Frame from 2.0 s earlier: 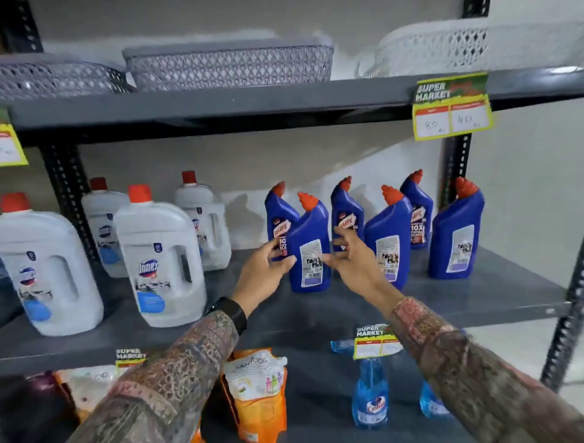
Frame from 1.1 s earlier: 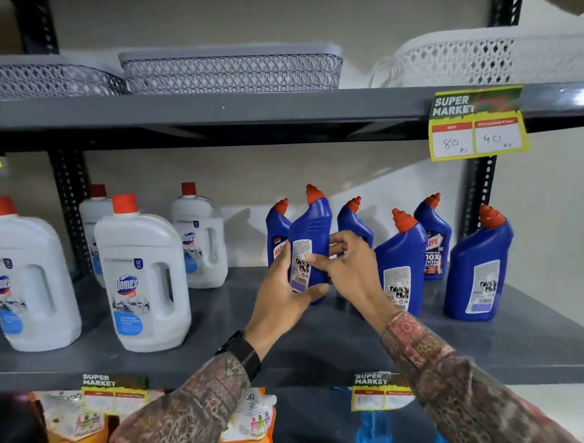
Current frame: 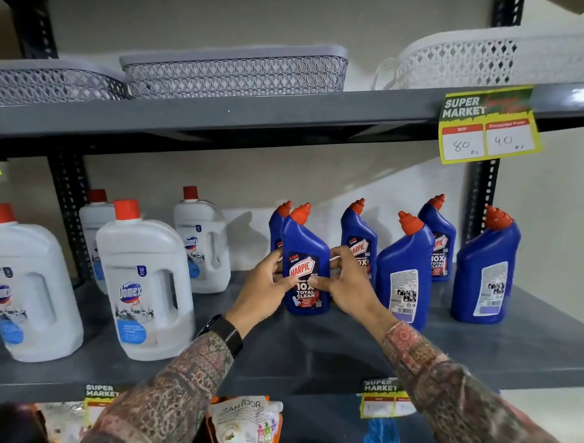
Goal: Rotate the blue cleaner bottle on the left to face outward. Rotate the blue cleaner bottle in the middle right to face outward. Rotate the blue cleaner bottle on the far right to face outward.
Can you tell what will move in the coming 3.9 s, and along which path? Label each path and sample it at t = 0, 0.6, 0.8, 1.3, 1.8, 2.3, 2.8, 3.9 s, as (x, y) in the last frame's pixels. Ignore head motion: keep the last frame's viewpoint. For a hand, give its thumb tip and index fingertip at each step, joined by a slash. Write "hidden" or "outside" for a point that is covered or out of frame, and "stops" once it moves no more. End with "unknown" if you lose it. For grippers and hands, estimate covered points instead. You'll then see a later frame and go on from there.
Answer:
blue Harpic cleaner bottle: (404, 274) (404, 274) (404, 274) (406, 275) (408, 253) (406, 256) (399, 260) (423, 273)
left hand: (298, 274)/(297, 248) (287, 273)/(277, 247) (344, 274)/(344, 254) (395, 289)/(386, 267) (430, 292)/(399, 243) (424, 276)/(424, 252) (387, 266)/(387, 245) (479, 284)/(458, 258)
right hand: (309, 280)/(323, 258) (343, 285)/(350, 255) (407, 259)/(415, 236) (413, 285)/(418, 266) (402, 261)/(416, 247) (406, 268)/(403, 251) (399, 277)/(407, 254) (500, 270)/(505, 245)

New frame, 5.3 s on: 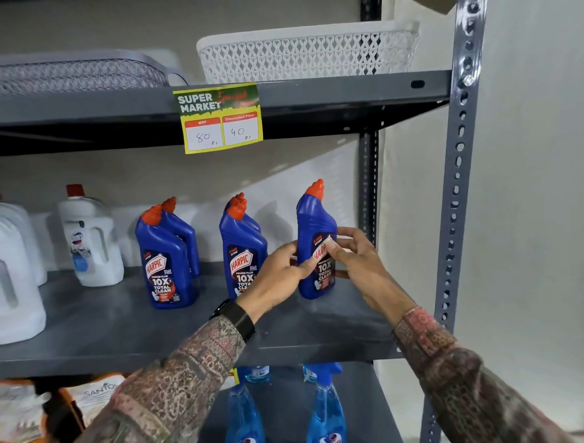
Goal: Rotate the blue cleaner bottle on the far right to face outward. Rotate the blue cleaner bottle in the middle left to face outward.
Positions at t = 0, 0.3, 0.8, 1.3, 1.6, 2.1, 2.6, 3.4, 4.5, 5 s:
blue Harpic cleaner bottle: (244, 255) (244, 255) (244, 255) (244, 255) (244, 255) (244, 255) (244, 255) (243, 258) (225, 270) (224, 270)
blue Harpic cleaner bottle: (317, 244) (310, 247) (304, 265) (321, 263) (322, 265) (326, 265) stops
left hand: (316, 256)/(321, 245) (299, 257)/(300, 237) (295, 286)/(296, 266) (307, 293)/(309, 276) (299, 294)/(300, 275) (310, 308)/(310, 283) (308, 301)/(302, 272) (235, 281)/(234, 257) (209, 309)/(206, 277) (208, 309)/(204, 276)
right hand: (327, 244)/(332, 232) (314, 260)/(326, 242) (305, 292)/(315, 268) (324, 295)/(331, 272) (335, 299)/(341, 277) (335, 304)/(346, 281) (334, 304)/(354, 273) (246, 280)/(260, 255) (226, 309)/(245, 278) (226, 309)/(245, 280)

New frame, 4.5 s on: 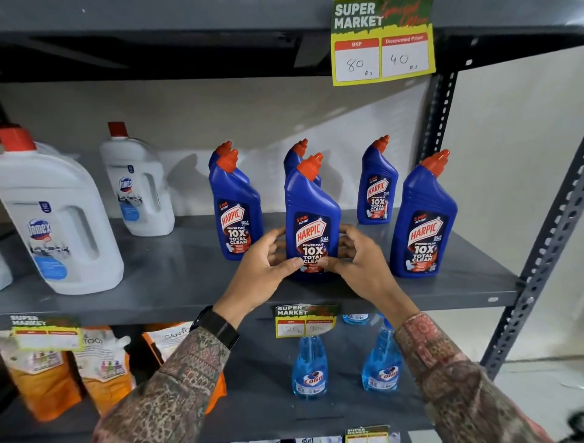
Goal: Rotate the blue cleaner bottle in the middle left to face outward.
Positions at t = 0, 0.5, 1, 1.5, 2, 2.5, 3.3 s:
blue Harpic cleaner bottle: (236, 210) (236, 210) (236, 210) (238, 213) (218, 230) (213, 229) (209, 230)
left hand: (300, 261)/(288, 229) (301, 261)/(288, 228) (220, 249)/(220, 235) (225, 236)/(223, 214) (200, 253)/(197, 228) (198, 260)/(195, 230) (201, 268)/(192, 237)
right hand: (318, 261)/(330, 231) (318, 261)/(330, 232) (283, 276)/(284, 269) (245, 239)/(255, 216) (230, 261)/(243, 237) (217, 261)/(235, 231) (217, 269)/(234, 240)

